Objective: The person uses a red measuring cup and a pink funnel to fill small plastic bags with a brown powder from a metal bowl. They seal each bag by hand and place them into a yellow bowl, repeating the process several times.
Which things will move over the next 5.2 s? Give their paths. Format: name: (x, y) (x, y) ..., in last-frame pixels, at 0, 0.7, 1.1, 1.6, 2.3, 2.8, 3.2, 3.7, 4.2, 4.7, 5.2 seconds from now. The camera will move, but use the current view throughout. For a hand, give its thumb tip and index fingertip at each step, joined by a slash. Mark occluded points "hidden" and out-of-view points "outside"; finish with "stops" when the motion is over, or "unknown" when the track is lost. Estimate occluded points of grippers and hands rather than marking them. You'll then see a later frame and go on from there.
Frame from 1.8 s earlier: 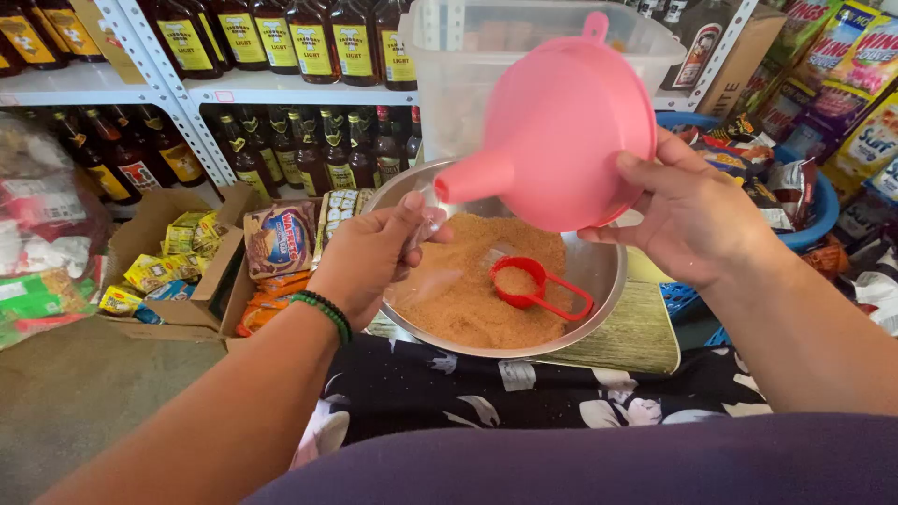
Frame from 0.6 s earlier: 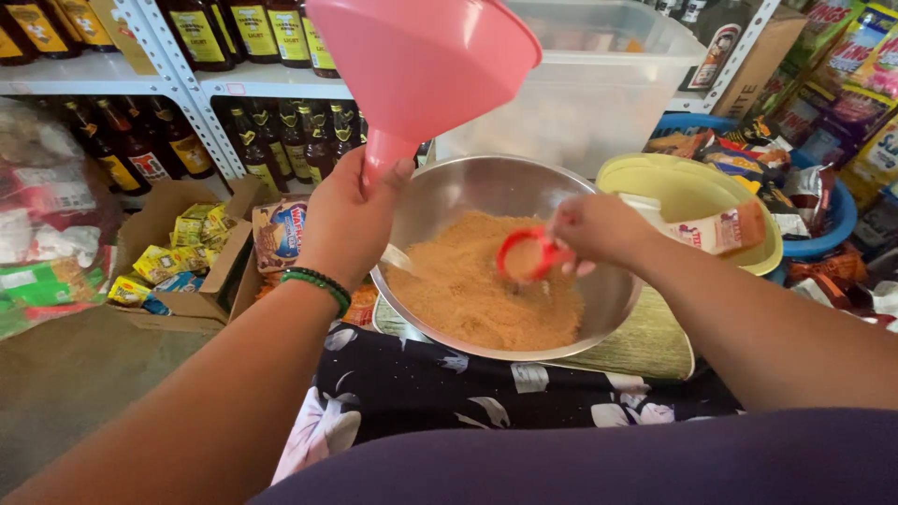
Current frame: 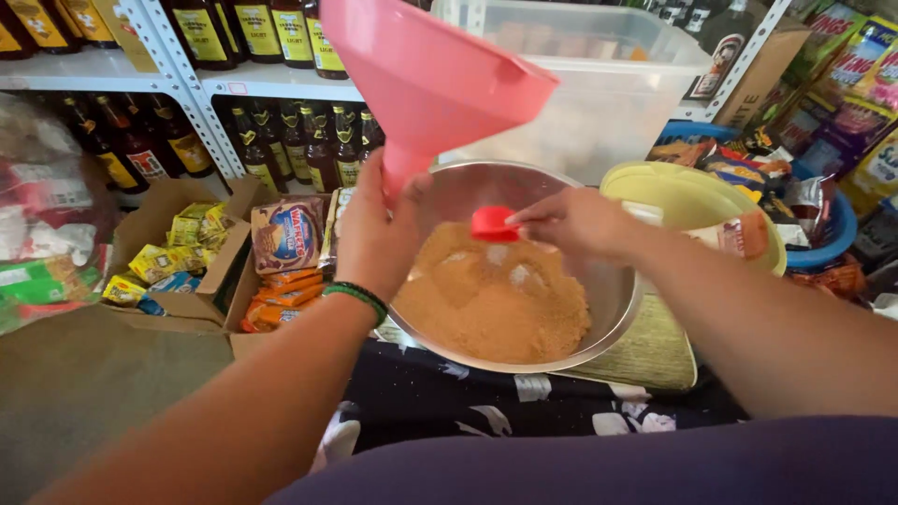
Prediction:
pink plastic funnel: (428, 81) (449, 86) (450, 92) (381, 61) (447, 134) (444, 126) (455, 109) (451, 55) (460, 68) (401, 104) (418, 26)
red measuring cup: (497, 224) (528, 287) (451, 308) (501, 265) (501, 88) outside (567, 171) (530, 275) (518, 279) (536, 263) (506, 279)
small clear plastic bag: hidden hidden hidden hidden hidden (431, 281) (448, 272) (438, 241) (437, 247) (428, 251) (436, 220)
left hand: (426, 180)/(401, 148) (429, 188)/(398, 166) (428, 195)/(397, 178) (398, 172)/(362, 158) (428, 225)/(401, 189) (463, 233)/(433, 201) (473, 227)/(447, 206) (469, 175)/(447, 163) (468, 183)/(449, 151) (430, 198)/(413, 187) (448, 145)/(428, 140)
right hand: (532, 240)/(516, 235) (548, 295)/(536, 284) (508, 287)/(487, 296) (569, 249)/(548, 257) (561, 105)/(537, 88) (618, 64)/(607, 20) (597, 186)/(584, 179) (556, 297)/(543, 285) (542, 305)/(532, 291) (554, 277)/(543, 261) (573, 254)/(546, 262)

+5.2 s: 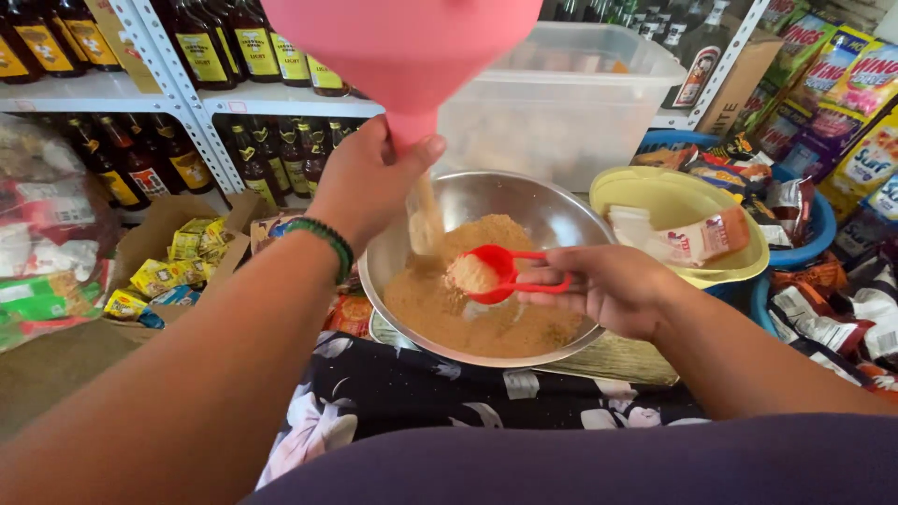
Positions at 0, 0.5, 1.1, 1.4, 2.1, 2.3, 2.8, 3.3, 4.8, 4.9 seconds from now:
pink plastic funnel: (404, 39) (410, 129) (414, 58) (426, 24) (457, 48) (522, 96) (518, 210) (539, 208) stops
red measuring cup: (491, 275) (580, 77) (601, 100) (537, 224) (538, 279) stops
small clear plastic bag: (424, 222) (405, 262) (432, 236) (446, 233) (443, 253) (446, 266) (449, 249) (522, 224) (492, 216) (478, 218)
left hand: (434, 149)/(415, 146) (404, 221)/(375, 198) (448, 173)/(434, 157) (468, 136)/(460, 141) (479, 172)/(468, 181) (491, 216)/(466, 202) (488, 144)/(482, 163) (509, 139)/(544, 157) (437, 148)/(459, 143) (420, 169)/(427, 161)
right hand: (556, 252)/(531, 261) (649, 93)/(620, 84) (658, 122)/(637, 122) (585, 218)/(571, 217) (554, 234)/(585, 185) (573, 169)/(637, 69) (551, 229)/(556, 195) (539, 133)/(517, 143) (557, 238)/(522, 249) (523, 280)/(542, 203)

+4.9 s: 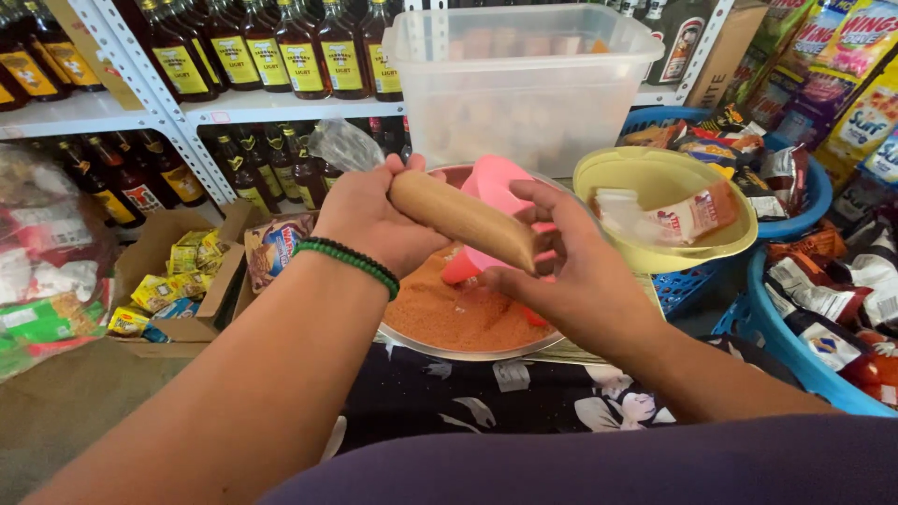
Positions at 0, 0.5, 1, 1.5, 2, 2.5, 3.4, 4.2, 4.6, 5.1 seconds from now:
small clear plastic bag: (456, 215) (445, 323) (472, 172) (482, 289) (463, 266) (473, 293) (480, 301) (478, 306) (475, 308) (493, 285)
left hand: (393, 168)/(399, 160) (499, 237)/(512, 248) (507, 132)/(509, 119) (453, 212)/(478, 207) (454, 193)/(467, 197) (471, 260)/(478, 269) (485, 259)/(491, 255) (482, 262)/(484, 277) (466, 265)/(472, 272) (486, 247)/(503, 257)
right hand: (499, 276)/(515, 196) (524, 250)/(480, 208) (576, 154)/(537, 158) (477, 223)/(465, 219) (477, 195)/(470, 187) (481, 258)/(481, 222) (500, 256)/(499, 265) (499, 264)/(505, 261) (486, 269)/(485, 261) (500, 237)/(496, 239)

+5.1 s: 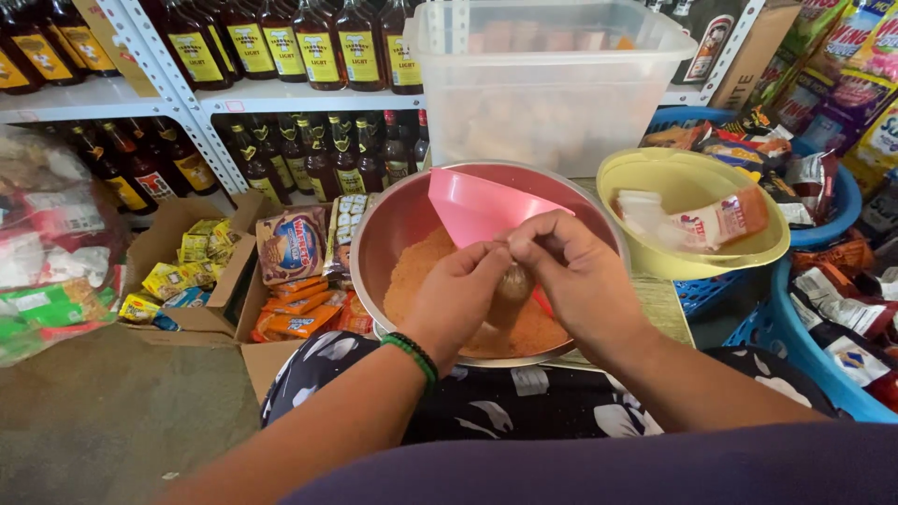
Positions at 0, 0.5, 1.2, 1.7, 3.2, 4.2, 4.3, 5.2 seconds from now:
small clear plastic bag: (509, 292) (509, 297) (492, 229) outside hidden hidden hidden hidden
small clear plastic bag: hidden hidden hidden hidden (688, 197) (549, 268) (533, 260) (473, 268)
left hand: (503, 254)/(519, 263) (532, 228)/(547, 252) (440, 175)/(456, 165) (518, 152)/(524, 163) (548, 253)/(559, 260) (471, 231)/(485, 229) (463, 221)/(466, 235) (461, 209)/(474, 199)
right hand: (518, 244)/(513, 245) (572, 174)/(565, 186) (533, 236)/(501, 228) (599, 10)/(585, 3) (675, 176)/(681, 184) (559, 245)/(525, 193) (552, 252)/(521, 210) (472, 250)/(474, 272)

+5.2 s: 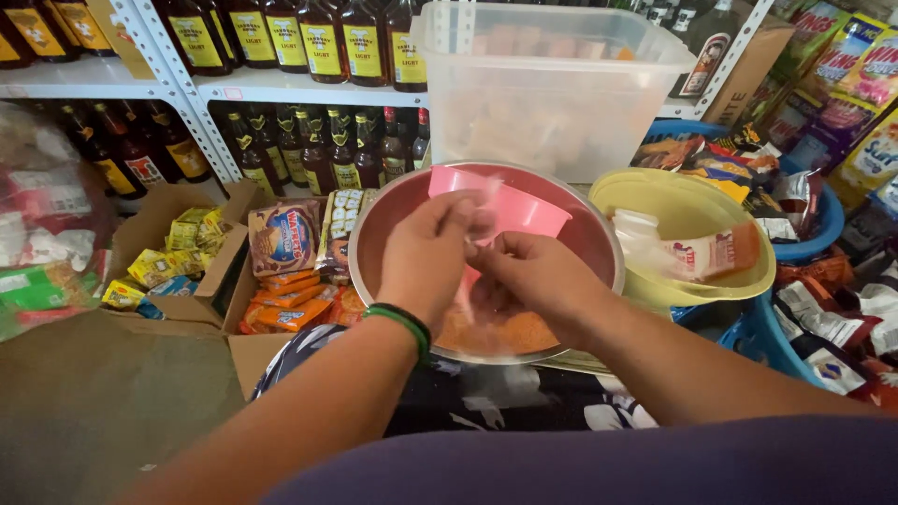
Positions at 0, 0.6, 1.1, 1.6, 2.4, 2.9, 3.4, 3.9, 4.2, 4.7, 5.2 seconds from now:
pink plastic funnel: (505, 213) (514, 184) (572, 141) (563, 132) (573, 142) (572, 150) (554, 131) (577, 146) (568, 157) (566, 149) (523, 165)
small clear plastic bag: (477, 267) (442, 255) (430, 255) (428, 238) (428, 250) (431, 249) (420, 306) (415, 310) (429, 306) (435, 320) (420, 332)
left hand: (469, 208)/(480, 199) (439, 204)/(454, 232) (404, 186)/(448, 225) (426, 207)/(439, 226) (411, 200)/(444, 228) (409, 200)/(459, 234) (444, 220)/(462, 252) (428, 235)/(436, 256) (433, 218)/(449, 252) (443, 224)/(453, 268) (455, 236)/(463, 271)
right hand: (477, 249)/(477, 271) (558, 206)/(559, 197) (653, 137)/(605, 142) (645, 137)/(599, 153) (657, 145)/(608, 158) (655, 157)/(608, 159) (641, 135)/(599, 151) (645, 149)/(613, 161) (643, 162)/(602, 166) (646, 159)/(605, 166) (611, 152)/(571, 161)

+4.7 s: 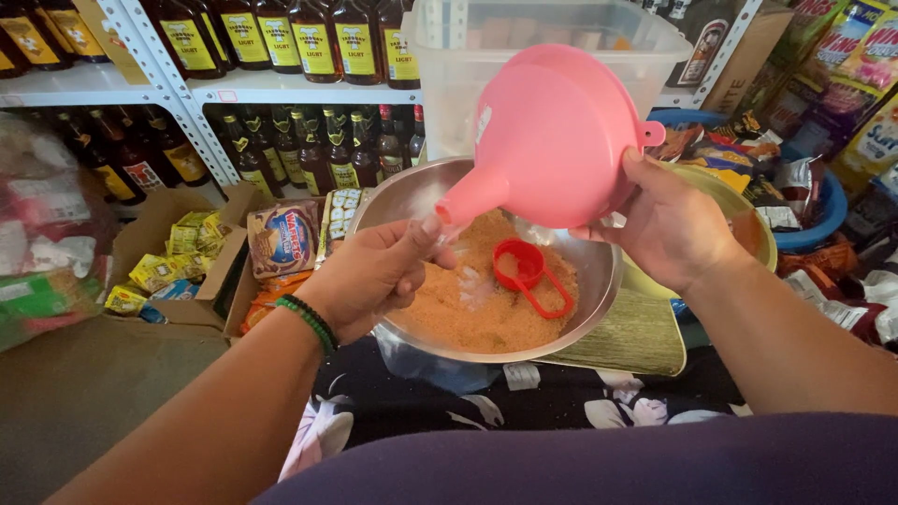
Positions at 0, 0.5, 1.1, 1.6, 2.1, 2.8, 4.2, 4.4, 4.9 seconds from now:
pink plastic funnel: (550, 140) (507, 156) (404, 140) (358, 156) (358, 145) (384, 117) (334, 133) (388, 139) (444, 118)
red measuring cup: (522, 267) (522, 267) (518, 266) (517, 266) (417, 282) (524, 281) (489, 196) (527, 126) outside
small clear plastic bag: (427, 316) (412, 328) (407, 326) (379, 329) (381, 299) (386, 307) (348, 301) (363, 306) (406, 280)
left hand: (432, 219)/(444, 264) (444, 231)/(454, 266) (423, 248)/(421, 242) (384, 251)/(368, 254) (390, 235)/(373, 243) (388, 211)/(358, 182) (356, 220)/(331, 197) (366, 229)/(347, 187) (441, 203)/(422, 183)
right hand: (634, 149)/(594, 157) (598, 143)/(560, 153) (542, 279)/(550, 276) (549, 248)/(546, 250) (460, 296)/(441, 286) (550, 308)/(546, 308) (554, 193)/(534, 204) (598, 124)/(567, 138) (570, 46)/(556, 21)

